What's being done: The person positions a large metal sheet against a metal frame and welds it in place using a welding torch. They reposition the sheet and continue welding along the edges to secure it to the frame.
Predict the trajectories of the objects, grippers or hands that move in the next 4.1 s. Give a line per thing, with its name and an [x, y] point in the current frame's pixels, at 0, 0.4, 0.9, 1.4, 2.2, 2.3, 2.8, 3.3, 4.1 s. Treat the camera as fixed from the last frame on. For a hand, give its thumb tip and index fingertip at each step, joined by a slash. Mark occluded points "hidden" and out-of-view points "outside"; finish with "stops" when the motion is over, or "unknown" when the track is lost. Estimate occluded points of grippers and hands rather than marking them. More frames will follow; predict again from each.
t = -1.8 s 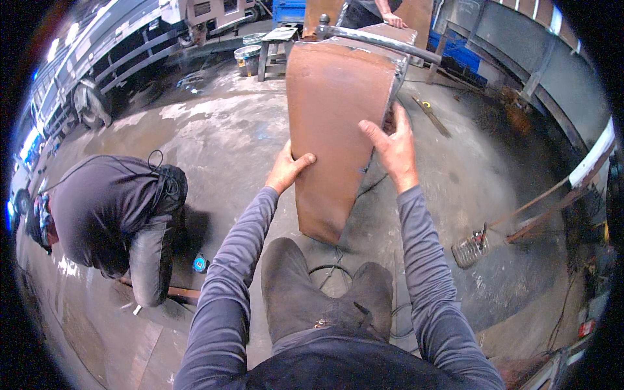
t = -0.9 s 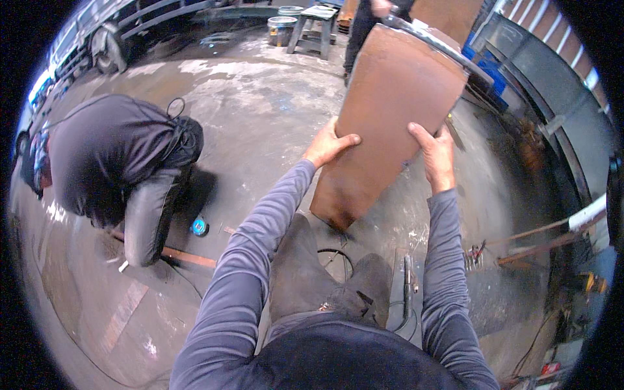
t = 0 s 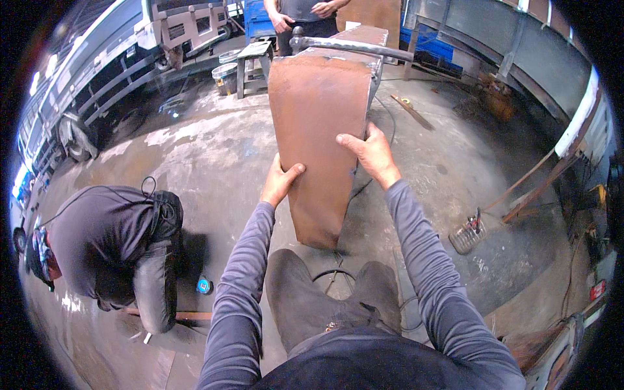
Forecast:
right hand: [340, 137]/[346, 126] [338, 138]/[344, 125] [332, 140]/[341, 124] [385, 100]/[386, 78] [382, 85]/[380, 63] [384, 90]/[384, 70] [359, 134]/[362, 114] [342, 142]/[346, 130] [341, 138]/[341, 124]

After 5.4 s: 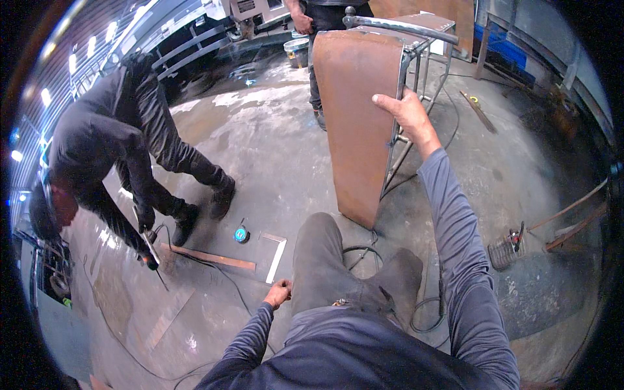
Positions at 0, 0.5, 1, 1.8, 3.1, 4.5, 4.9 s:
welding electrode holder: [443, 269] [443, 269] [443, 269] [443, 269] [455, 300] [500, 307] [472, 302]
left hand: [293, 284]/[292, 285] [287, 290]/[286, 284] [280, 244]/[279, 242] [327, 135]/[323, 118] [340, 142]/[336, 120] [198, 345]/[201, 336] outside
right hand: [376, 99]/[379, 91] [376, 95]/[379, 85] [380, 98]/[384, 89] [429, 298]/[431, 297] [443, 325]/[445, 324] [472, 340]/[477, 325] [453, 333]/[455, 310]

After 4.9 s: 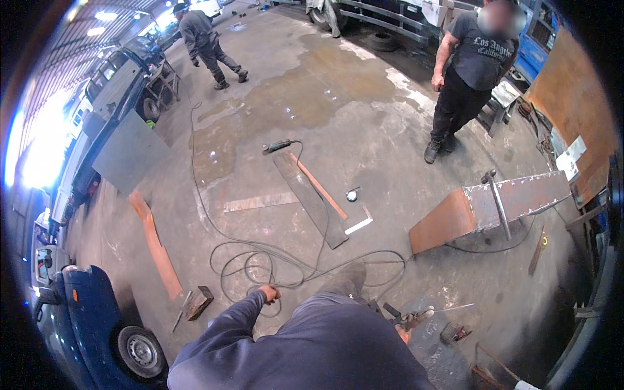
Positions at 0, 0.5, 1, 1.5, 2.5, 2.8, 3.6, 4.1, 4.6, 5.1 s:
welding electrode holder: [411, 320] [416, 321] [405, 338] [393, 312] [356, 273] [346, 269] [339, 283] [369, 280] [408, 270] [397, 246]
left hand: [282, 294]/[281, 294] [290, 291]/[291, 286] [289, 274]/[289, 270] [256, 250]/[260, 249] [272, 176]/[275, 177] [281, 172]/[283, 173] [275, 166]/[279, 167] [302, 164]/[305, 164] [360, 157]/[361, 158] [407, 139]/[408, 143]
right hand: [395, 324]/[405, 318] [398, 327]/[407, 321] [385, 342]/[395, 338] [377, 317]/[389, 316] [342, 267]/[354, 274] [328, 264]/[339, 273] [328, 274]/[336, 282] [360, 272]/[358, 275] [390, 263]/[394, 271] [386, 235]/[387, 245]

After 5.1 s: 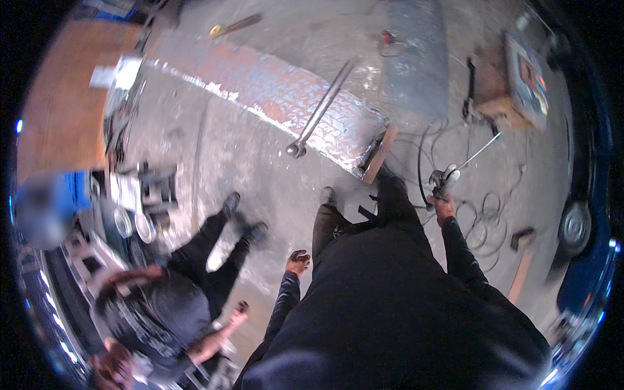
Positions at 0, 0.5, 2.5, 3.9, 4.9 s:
welding electrode holder: [443, 185] [416, 232] [378, 245] [343, 239] [388, 281]
left hand: [306, 257]/[305, 250] [287, 231]/[291, 224] [262, 183]/[265, 183] [303, 190]/[311, 183] [279, 262]/[279, 256]
right hand: [428, 198]/[433, 189] [396, 234]/[406, 227] [356, 238]/[368, 236] [328, 229]/[340, 233] [369, 279]/[379, 276]

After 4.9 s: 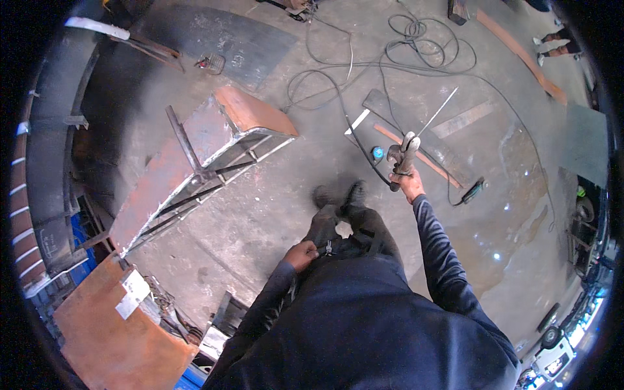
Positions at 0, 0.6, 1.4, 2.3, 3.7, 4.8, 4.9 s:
welding electrode holder: [405, 156] [391, 165] [401, 149] [359, 118] [354, 121] stops
left hand: [316, 254]/[313, 251] [325, 243]/[323, 240] [357, 213]/[354, 205] [279, 116]/[258, 117] [267, 120]/[262, 122] stops
right hand: [389, 175]/[395, 164] [385, 187]/[389, 174] [406, 174]/[406, 159] [363, 130]/[370, 121] [359, 131]/[364, 122] stops

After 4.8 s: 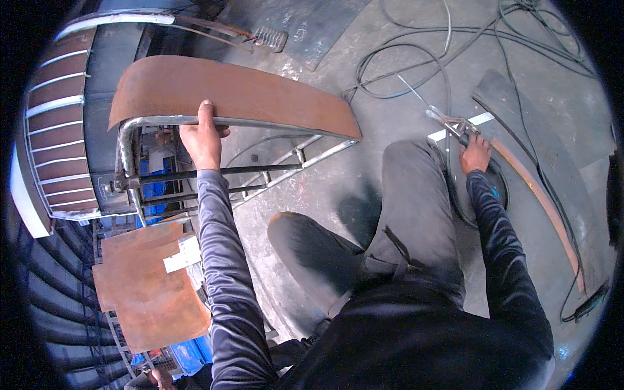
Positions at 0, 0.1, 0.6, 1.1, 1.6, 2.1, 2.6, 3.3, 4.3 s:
welding electrode holder: [454, 127] [455, 127] [453, 127] [459, 105] [449, 36] outside [272, 39] [333, 176] [328, 189]
left hand: [207, 101]/[212, 107] [208, 100]/[213, 106] [207, 105]/[214, 111] [217, 100]/[214, 110] [220, 92]/[217, 107] [217, 92]/[220, 110] [214, 94]/[214, 104] [206, 95]/[200, 103] [204, 95]/[198, 104]
right hand: [463, 147]/[472, 135] [464, 147]/[474, 136] [464, 147]/[472, 139] [466, 127]/[475, 117] [460, 77]/[472, 52] outside outside [340, 205]/[345, 185] [343, 218]/[356, 189]

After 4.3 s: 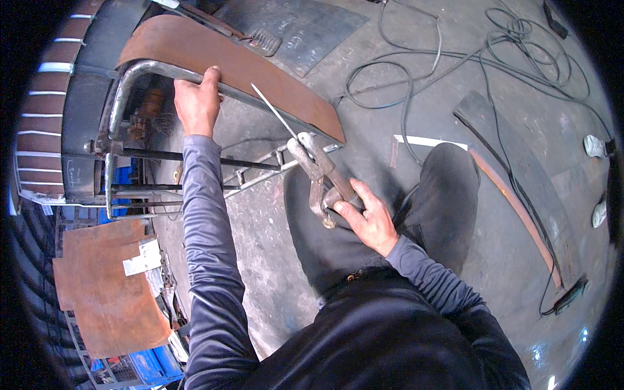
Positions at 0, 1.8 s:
welding electrode holder: [325, 178] [339, 189]

